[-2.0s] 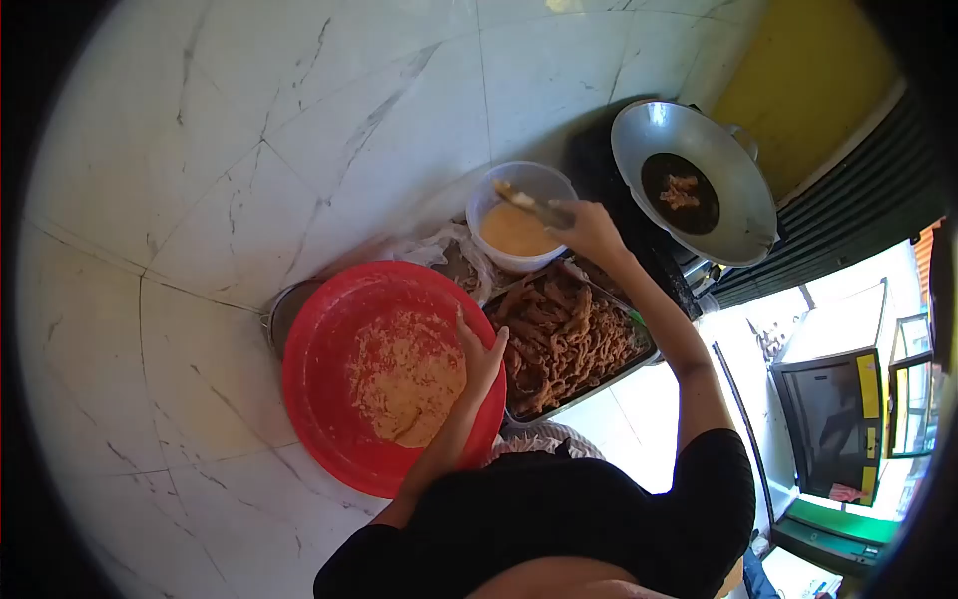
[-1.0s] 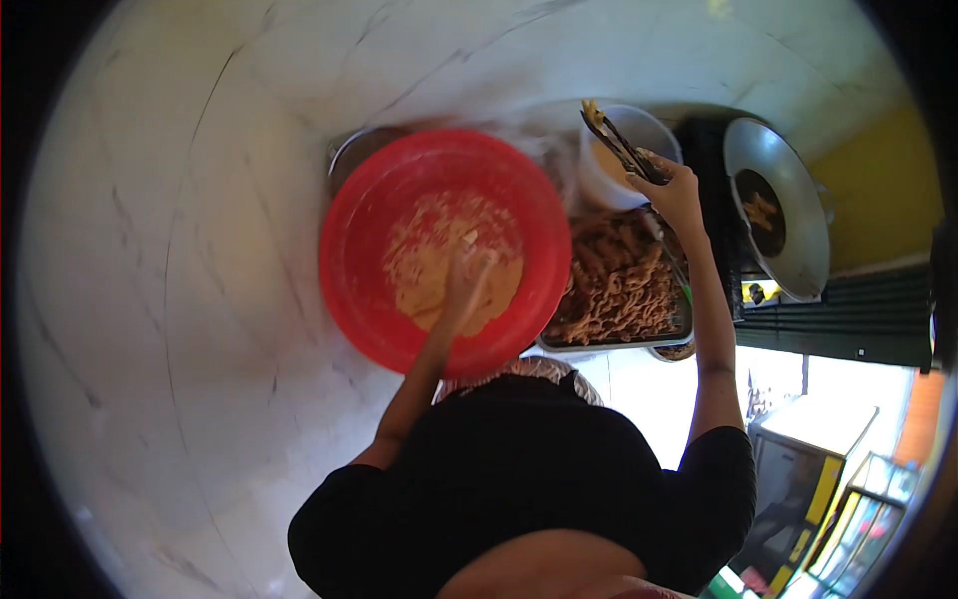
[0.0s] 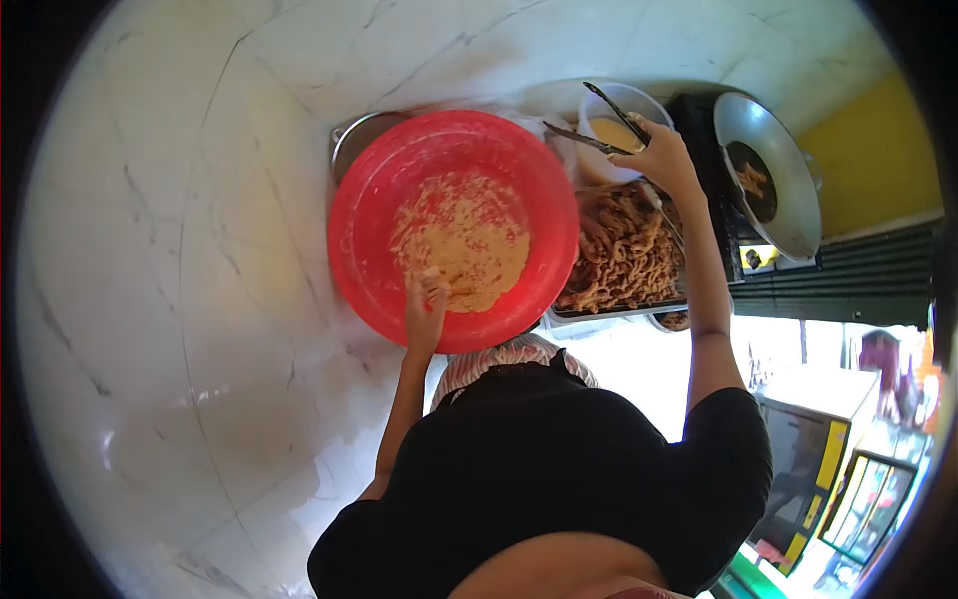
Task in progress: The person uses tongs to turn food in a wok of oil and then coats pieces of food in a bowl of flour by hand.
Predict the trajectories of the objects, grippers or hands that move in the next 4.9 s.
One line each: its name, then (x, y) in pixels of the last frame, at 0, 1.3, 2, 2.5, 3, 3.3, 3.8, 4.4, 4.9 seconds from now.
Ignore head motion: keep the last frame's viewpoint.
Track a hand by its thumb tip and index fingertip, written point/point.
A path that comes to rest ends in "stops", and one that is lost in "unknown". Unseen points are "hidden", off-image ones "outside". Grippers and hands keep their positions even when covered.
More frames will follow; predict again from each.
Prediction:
short black tongs: (605, 132) (624, 156) stops
long metal tongs with green grip: (666, 222) (672, 225) (694, 227) (707, 357) (743, 448) (774, 470) (858, 281) (790, 204) (794, 197)
fried chicken piece: (747, 183) (747, 183) (747, 183) (747, 183) (747, 183) (747, 183) (747, 183) (747, 183) (772, 187)
left hand: (447, 288)/(437, 271) (594, 234)/(578, 190) (589, 233)/(579, 194) (598, 244)/(596, 212) (648, 381)/(653, 376) (562, 370)/(560, 365) (719, 298)/(706, 283) (740, 281)/(721, 265) (739, 281)/(720, 268)
right hand: (617, 160)/(632, 120) (672, 260)/(698, 238) (687, 262)/(703, 265) (683, 387)/(691, 384) (722, 462)/(725, 464) (757, 482)/(756, 483) (849, 316)/(862, 299) (803, 227)/(804, 208) (807, 217)/(808, 201)

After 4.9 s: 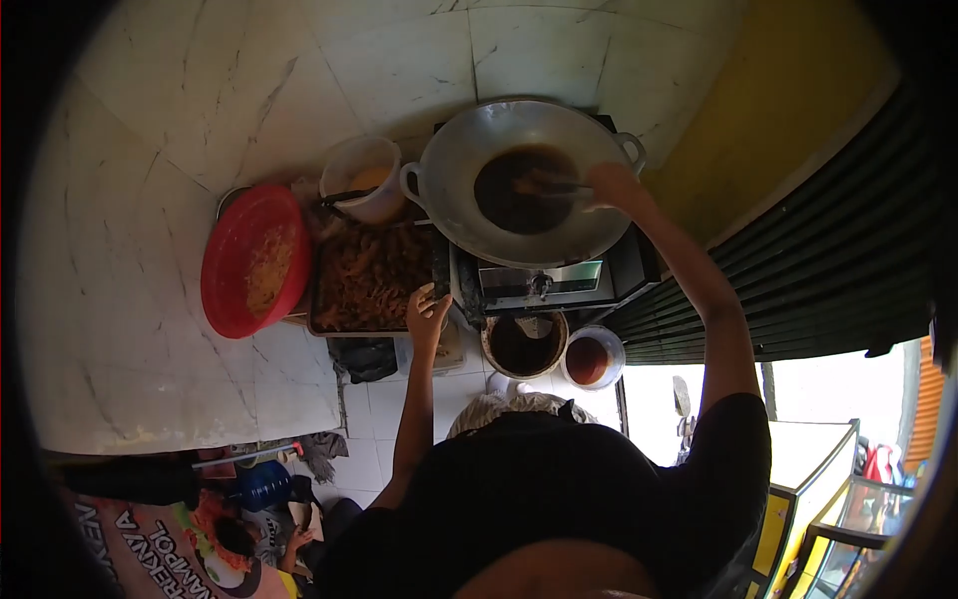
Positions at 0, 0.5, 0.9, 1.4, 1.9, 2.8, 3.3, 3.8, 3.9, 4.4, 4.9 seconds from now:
long metal tongs with green grip: (563, 189) (525, 187) (556, 186) (552, 184) (571, 194) (542, 165) (572, 201) (554, 160) (543, 167) (580, 187) (552, 178)
fried chicken piece: (527, 186) (480, 183) (522, 181) (504, 190) (504, 190) (504, 190) (504, 190) (504, 190) (504, 190) (520, 202) (514, 183)
fried chicken piece: (530, 189) (530, 189) (530, 189) (530, 189) (530, 204) (507, 159) (532, 202) (528, 149) (511, 159) (516, 191) (513, 174)
right hand: (592, 208)/(593, 188) (553, 202)/(554, 186) (577, 202)/(581, 187) (580, 205)/(582, 185) (609, 200)/(600, 180) (560, 180)/(565, 165) (598, 219)/(600, 198) (572, 182)/(580, 169) (559, 185)/(567, 172) (613, 202)/(609, 177) (580, 197)/(574, 173)

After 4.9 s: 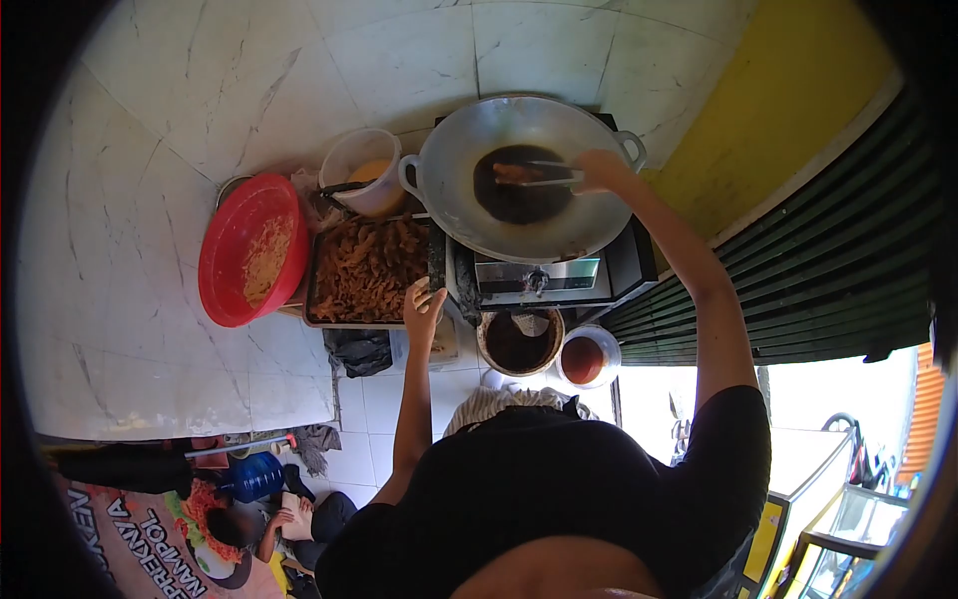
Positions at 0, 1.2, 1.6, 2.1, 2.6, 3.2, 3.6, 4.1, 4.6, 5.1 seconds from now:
long metal tongs with green grip: (551, 174) (566, 146) (561, 165) (553, 196) (559, 203) (582, 189) (550, 155) (558, 164) (581, 185) (600, 193)
fried chicken piece: (512, 169) (527, 172) (523, 170) (526, 172) (526, 172) (525, 172) (530, 177) (553, 179) (562, 193) (549, 196)
right hand: (578, 194)/(573, 169) (589, 163)/(597, 148) (589, 183)/(598, 166) (579, 216)/(584, 204) (574, 211)/(581, 215) (603, 201)/(615, 201) (562, 167)/(575, 157) (578, 173)/(589, 166) (604, 198)/(614, 189) (630, 211)/(628, 188)

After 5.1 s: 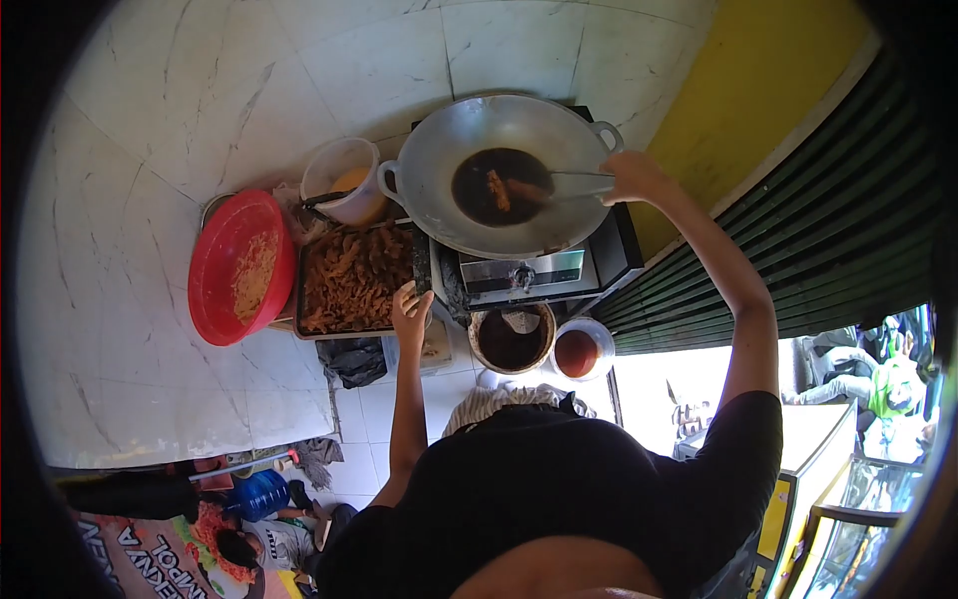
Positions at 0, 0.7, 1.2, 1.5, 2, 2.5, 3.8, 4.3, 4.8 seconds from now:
long metal tongs with green grip: (579, 184) (583, 199) (592, 201) (597, 195) (585, 180) (546, 197) (545, 191) (544, 188) (574, 179)
right hand: (610, 200)/(607, 177) (613, 216)/(607, 198) (605, 204)/(616, 211) (616, 199)/(625, 203) (609, 203)/(615, 189) (574, 220)/(574, 199) (572, 211)/(584, 204) (571, 209)/(574, 192) (597, 195)/(598, 179)

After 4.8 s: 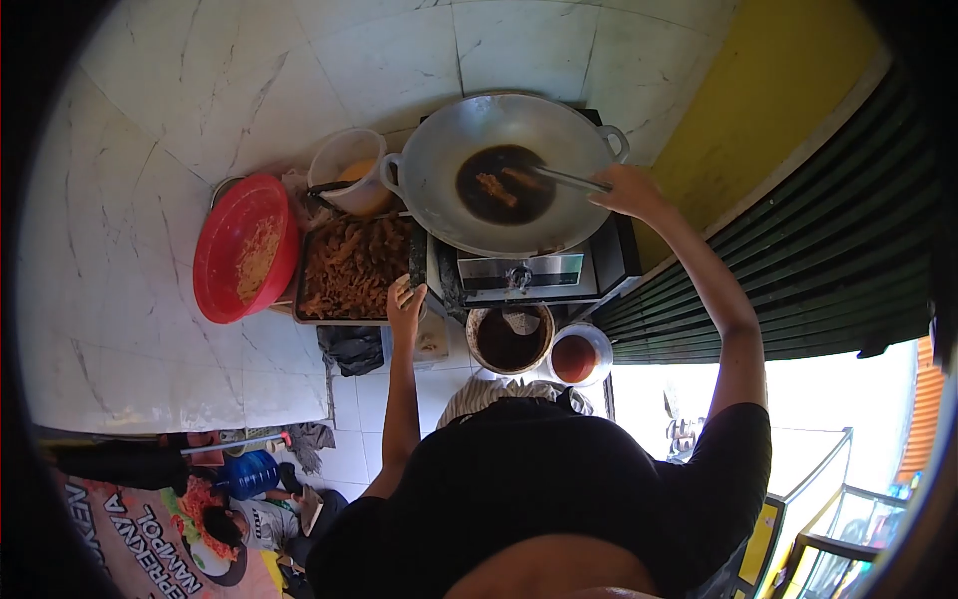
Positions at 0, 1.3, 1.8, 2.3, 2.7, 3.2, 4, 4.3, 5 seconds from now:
long metal tongs with green grip: (575, 181) (367, 251) (407, 253) (381, 247) stops
left hand: (423, 286)/(407, 275) (287, 384)/(277, 379) (268, 291)/(258, 284) (282, 273)/(268, 262) (213, 281)/(212, 276) stops
right hand: (596, 198)/(598, 183) (368, 285)/(388, 268) (405, 265)/(426, 247) (316, 265)/(318, 256) (254, 270)/(253, 268) (271, 317)/(274, 303) (260, 305)/(268, 294) (266, 303)/(277, 298) (265, 316)/(274, 308)

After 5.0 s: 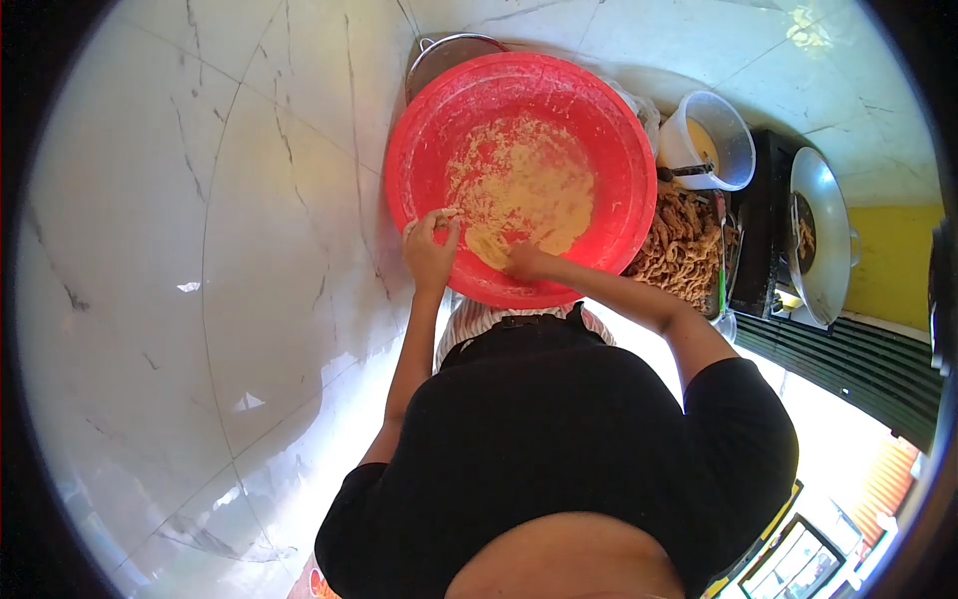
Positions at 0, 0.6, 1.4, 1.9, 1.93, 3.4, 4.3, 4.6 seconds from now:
batter-coated food piece: (498, 255) (479, 241) (494, 165) (503, 262) (500, 255) (583, 163) hidden hidden
left hand: (455, 222)/(445, 214) (456, 220)/(447, 213) (455, 221)/(448, 216) (454, 221)/(446, 215) (453, 221)/(447, 216) (469, 221)/(460, 217) (518, 255)/(514, 233) (444, 191)/(440, 179)
right hand: (508, 270)/(515, 257) (476, 257)/(482, 229) (487, 175)/(496, 159) (510, 249)/(498, 232) (516, 245)/(502, 226) (583, 182)/(586, 162) (562, 204)/(570, 172) (512, 254)/(539, 223)

